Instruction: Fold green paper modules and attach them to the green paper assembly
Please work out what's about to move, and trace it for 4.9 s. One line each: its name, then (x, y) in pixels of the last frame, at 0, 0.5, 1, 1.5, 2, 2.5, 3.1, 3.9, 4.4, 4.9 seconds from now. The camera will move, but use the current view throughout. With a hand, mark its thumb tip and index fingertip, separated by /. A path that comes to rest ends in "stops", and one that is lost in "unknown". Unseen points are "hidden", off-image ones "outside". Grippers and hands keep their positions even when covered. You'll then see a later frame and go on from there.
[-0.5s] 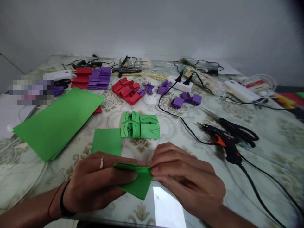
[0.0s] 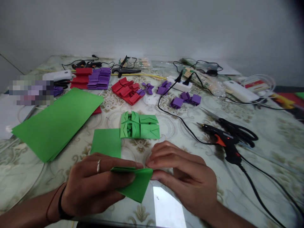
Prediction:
folded green paper module: (137, 181) (135, 184) (132, 177) (130, 165) (132, 150) (137, 146) (141, 144) (139, 151) (139, 151) (135, 153)
left hand: (128, 192)/(132, 181) (128, 188)/(131, 189) (130, 179)/(133, 191) (135, 172)/(131, 177) (134, 156)/(124, 141) (136, 148)/(129, 145) (134, 143)/(130, 155) (140, 159)/(136, 168) (138, 157)/(135, 165) (137, 157)/(136, 164)
right hand: (146, 171)/(145, 171) (146, 177)/(146, 177) (147, 175)/(149, 180) (145, 167)/(146, 174) (141, 156)/(142, 158) (141, 150)/(146, 158) (141, 149)/(146, 155) (137, 156)/(139, 162) unknown

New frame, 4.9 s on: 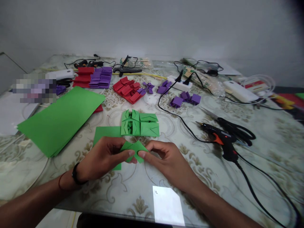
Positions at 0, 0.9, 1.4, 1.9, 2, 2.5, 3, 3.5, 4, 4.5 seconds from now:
folded green paper module: (135, 149) (130, 157) (130, 148) (130, 148) (131, 149) (130, 148) (133, 157) (137, 148) (134, 145) (134, 147)
left hand: (137, 152)/(136, 159) (134, 148)/(132, 158) (134, 150)/(134, 148) (132, 149)/(132, 147) (134, 149)/(132, 149) (132, 151)/(132, 145) (136, 147)/(136, 142) (133, 146)/(133, 151) (128, 145)/(130, 148) (131, 149)/(135, 153)
right hand: (136, 151)/(141, 162) (136, 150)/(142, 161) (140, 147)/(141, 152) (142, 147)/(142, 153) (142, 147)/(145, 156) (140, 150)/(142, 155) (152, 151)/(142, 155) (144, 148)/(147, 155) (145, 145)/(146, 150) (144, 148)/(140, 151)

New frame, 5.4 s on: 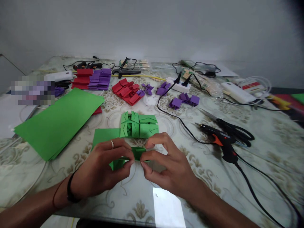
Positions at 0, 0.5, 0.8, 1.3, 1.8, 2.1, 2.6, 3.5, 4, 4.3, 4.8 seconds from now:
folded green paper module: (135, 154) (135, 152) (137, 153) (137, 154) (134, 156) (129, 161) (132, 163) (130, 161) (139, 156) (138, 151) (137, 151)
left hand: (131, 158)/(134, 164) (125, 150)/(127, 154) (130, 156)/(132, 162) (128, 155)/(131, 161) (130, 154)/(134, 158) (133, 157)/(135, 161) (129, 158)/(132, 163) (132, 160)/(136, 161) (131, 159)/(134, 166) (129, 153)/(130, 158) (114, 156)/(137, 148)
right hand: (144, 158)/(143, 163) (151, 151)/(149, 155) (145, 156)/(143, 159) (150, 154)/(151, 159) (144, 154)/(144, 161) (140, 157)/(139, 162) (145, 157)/(146, 166) (145, 157)/(144, 165) (147, 156)/(147, 165) (150, 151)/(150, 157) (151, 145)/(149, 146)

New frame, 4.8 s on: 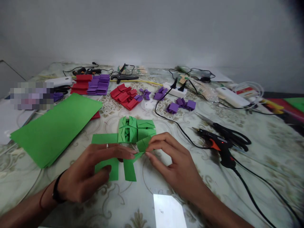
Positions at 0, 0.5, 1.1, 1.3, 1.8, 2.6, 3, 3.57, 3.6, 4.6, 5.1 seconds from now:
folded green paper module: (134, 158) (134, 154) (132, 161) (132, 163) (130, 157) (128, 157) (133, 154) (138, 155) (138, 155) (136, 165) (133, 157)
left hand: (111, 163)/(134, 155) (126, 158)/(126, 156) (133, 165)/(133, 158) (131, 163)/(126, 170) (132, 158)/(134, 150) (131, 164)/(132, 147) (125, 152)/(130, 153) (128, 160)/(134, 155) (128, 160)/(133, 156) (133, 173)/(139, 167) (130, 161)/(125, 164)
right hand: (148, 151)/(146, 153) (144, 154)/(143, 148) (140, 159)/(141, 154) (137, 162)/(134, 153) (144, 157)/(141, 159) (138, 161)/(138, 141) (150, 154)/(141, 158) (145, 161)/(146, 151) (144, 162)/(146, 151) (143, 162)/(140, 163) (140, 163)/(142, 164)

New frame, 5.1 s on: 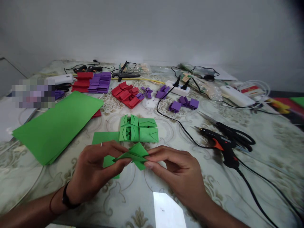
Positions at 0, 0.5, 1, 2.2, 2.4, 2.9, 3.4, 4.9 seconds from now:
left hand: (131, 159)/(127, 162) (133, 162)/(121, 165) (132, 158)/(119, 164) (136, 157)/(132, 161) (132, 153)/(125, 147) (132, 156)/(129, 156) (128, 157)/(130, 159) (133, 168)/(128, 146)
right hand: (142, 162)/(144, 163) (141, 163)/(143, 165) (139, 159)/(140, 160) (138, 159)/(141, 167) (143, 152)/(145, 161) (145, 153)/(142, 153) (145, 156)/(140, 161) (149, 154)/(143, 160)

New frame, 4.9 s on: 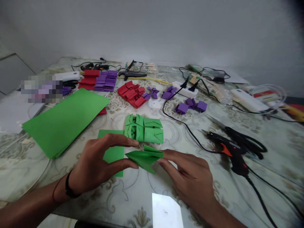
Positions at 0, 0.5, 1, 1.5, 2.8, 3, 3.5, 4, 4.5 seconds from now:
folded green paper module: (145, 158) (143, 159) (143, 159) (139, 160) (136, 154) (136, 155) (142, 151) (144, 153) (143, 151)
left hand: (140, 168)/(136, 145) (137, 159)/(144, 155) (135, 161)/(138, 159) (141, 166)/(141, 163) (140, 155)/(135, 163) (140, 155)/(135, 163) (130, 149)/(142, 149) (137, 155)/(137, 159) (134, 152)/(137, 160)
right hand: (156, 154)/(149, 160) (153, 158)/(146, 160) (153, 168)/(152, 179) (145, 166)/(147, 176) (144, 158)/(145, 170) (144, 160)/(145, 169) (155, 154)/(147, 144) (150, 154)/(150, 136) (146, 154)/(146, 146)

